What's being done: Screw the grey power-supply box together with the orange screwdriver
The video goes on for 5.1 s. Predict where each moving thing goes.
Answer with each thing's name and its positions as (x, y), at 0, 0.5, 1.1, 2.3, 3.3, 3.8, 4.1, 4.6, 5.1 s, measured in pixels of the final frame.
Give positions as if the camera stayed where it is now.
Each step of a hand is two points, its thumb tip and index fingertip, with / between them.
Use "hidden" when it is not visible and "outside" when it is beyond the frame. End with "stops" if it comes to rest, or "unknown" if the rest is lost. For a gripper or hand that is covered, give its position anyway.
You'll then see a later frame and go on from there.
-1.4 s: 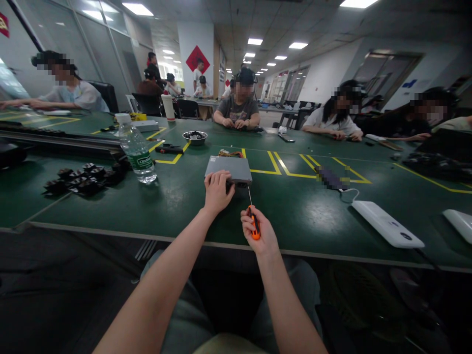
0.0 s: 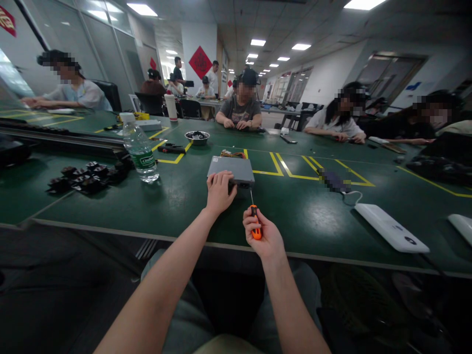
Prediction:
orange and black screwdriver: (255, 220) (258, 219) (259, 218) (258, 219) (246, 220) (246, 218) stops
right hand: (254, 211)/(251, 208) (255, 210)/(254, 207) (255, 209)/(253, 206) (256, 209)/(254, 207) (245, 209)/(241, 208) (245, 206)/(244, 207) (243, 206)/(239, 202) stops

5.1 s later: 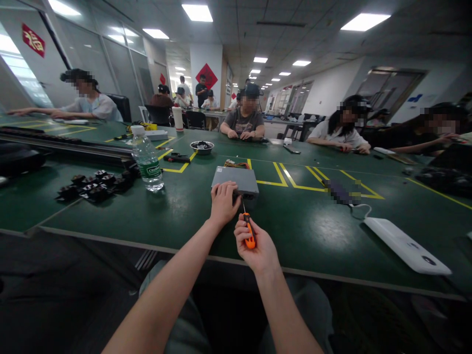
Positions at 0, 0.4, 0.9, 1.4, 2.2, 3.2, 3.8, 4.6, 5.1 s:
orange and black screwdriver: (249, 229) (247, 230) (248, 229) (250, 229) (249, 229) (253, 230) (265, 233) (264, 234) (259, 234)
right hand: (246, 220)/(242, 215) (246, 219)/(242, 216) (247, 218)/(243, 215) (247, 218)/(244, 215) (247, 216)/(245, 218) (250, 217)/(247, 218) (262, 219)/(260, 223) (262, 221)/(259, 223) (258, 220)/(255, 222)

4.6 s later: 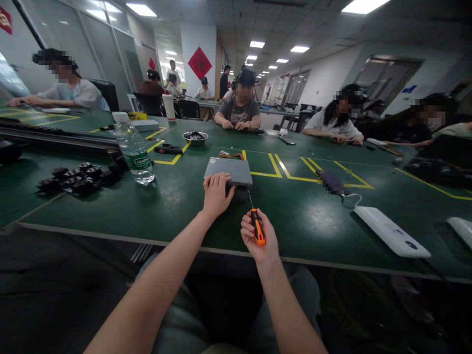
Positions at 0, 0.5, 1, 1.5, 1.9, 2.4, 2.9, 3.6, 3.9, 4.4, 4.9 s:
right hand: (256, 212)/(252, 214) (252, 211)/(248, 213) (246, 215)/(250, 213) (253, 211)/(247, 209) stops

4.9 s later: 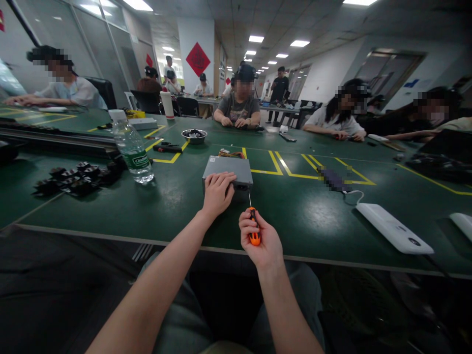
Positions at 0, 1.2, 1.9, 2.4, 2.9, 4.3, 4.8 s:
orange and black screwdriver: (254, 224) (242, 225) (242, 226) (241, 225) (237, 226) (240, 221) (240, 220)
left hand: (232, 185)/(238, 179) (232, 187)/(238, 179) (234, 187)/(238, 179) (234, 187)/(238, 179) (233, 187)/(238, 179) (234, 184)/(241, 178) (219, 171)/(209, 159)
right hand: (253, 213)/(250, 209) (241, 213)/(238, 212) (240, 213)/(238, 213) (240, 211)/(237, 211) (238, 212)/(231, 213) (242, 207)/(234, 207) (242, 206)/(234, 206)

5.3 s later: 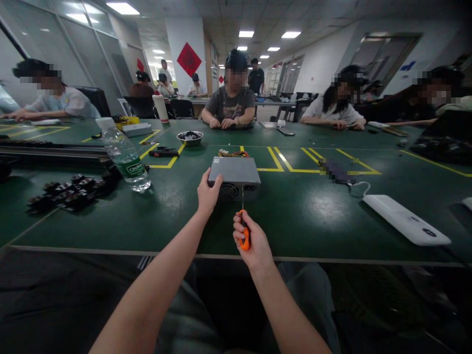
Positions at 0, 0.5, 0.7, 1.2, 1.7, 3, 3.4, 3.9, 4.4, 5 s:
orange and black screwdriver: (244, 227) (248, 228) (250, 228) (252, 228) (250, 229) (251, 230) (250, 230) (250, 230) (263, 234) (265, 233)
left hand: (220, 176)/(212, 168) (237, 186)/(244, 177) (239, 187)/(243, 178) stops
right hand: (242, 212)/(240, 214) (246, 213)/(246, 216) (250, 213)/(245, 215) (250, 213)/(245, 213) (251, 215)/(246, 216) (249, 214)/(249, 218) (251, 213)/(244, 213) (250, 215)/(246, 214) (262, 218)/(259, 218) (263, 216)/(262, 216)

